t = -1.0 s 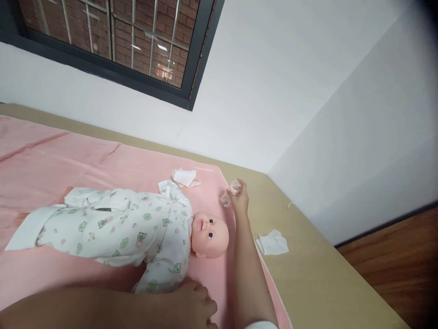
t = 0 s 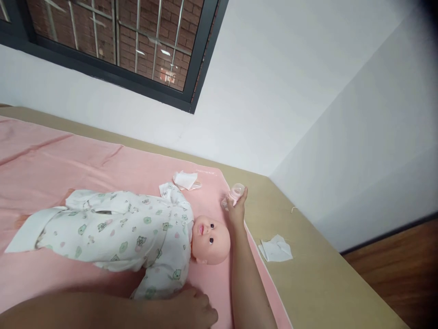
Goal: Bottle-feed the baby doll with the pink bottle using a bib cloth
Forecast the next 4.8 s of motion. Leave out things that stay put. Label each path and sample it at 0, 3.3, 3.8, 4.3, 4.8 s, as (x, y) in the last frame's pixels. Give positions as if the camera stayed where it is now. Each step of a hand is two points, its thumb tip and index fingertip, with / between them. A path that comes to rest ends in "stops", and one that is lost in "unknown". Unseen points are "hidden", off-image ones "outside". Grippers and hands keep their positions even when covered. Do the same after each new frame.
pink baby bottle: (230, 200) (230, 200) (230, 200) (231, 200) (209, 184)
clear bottle cap: (238, 190) (238, 190) (238, 190) (238, 190) (234, 176)
right hand: (229, 197)/(247, 187) (239, 209)/(247, 206) (244, 187)/(249, 185) (233, 190)/(239, 181) (223, 178)/(232, 160)

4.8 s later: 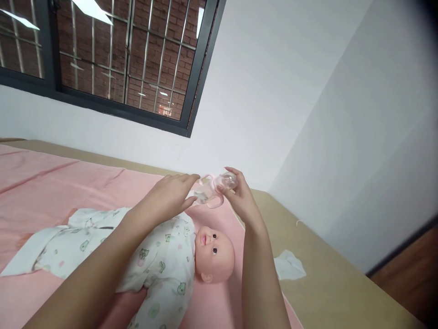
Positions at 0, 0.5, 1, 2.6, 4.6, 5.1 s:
pink baby bottle: (207, 190) (191, 188) (191, 192) (157, 182) hidden hidden
clear bottle cap: (228, 181) (206, 183) (203, 183) (231, 210) (227, 217) (228, 217)
left hand: (193, 195)/(199, 181) (187, 197)/(196, 177) (188, 199)/(195, 189) (162, 188)/(160, 176) unknown
right hand: (219, 184)/(226, 169) (194, 185)/(202, 169) (194, 185)/(200, 173) (228, 209)/(236, 204) (232, 211)/(236, 213) (233, 210)/(236, 212)

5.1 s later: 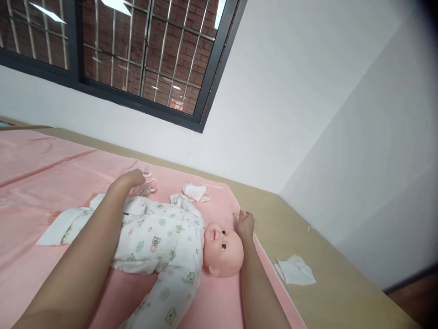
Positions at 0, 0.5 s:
right hand: (242, 209)/(245, 212) (239, 205)/(233, 205)

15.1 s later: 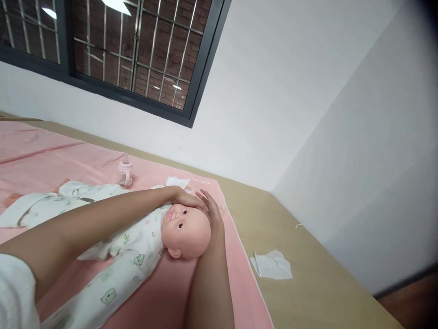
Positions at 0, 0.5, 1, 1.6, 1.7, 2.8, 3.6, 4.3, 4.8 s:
baby doll in patterned pajamas: (116, 237) (122, 230) stops
white bib cloth: (177, 183) (177, 183) (177, 183) (182, 185) (182, 185) (170, 187) (156, 178) (118, 193) (121, 205)
left hand: (208, 211)/(205, 223) (205, 209)/(200, 220) (185, 199)/(181, 197) (176, 196)/(179, 191) (176, 193)/(182, 187) (179, 186)/(191, 170) (177, 184)/(178, 185) (170, 210)/(163, 209) (170, 223)/(167, 217)

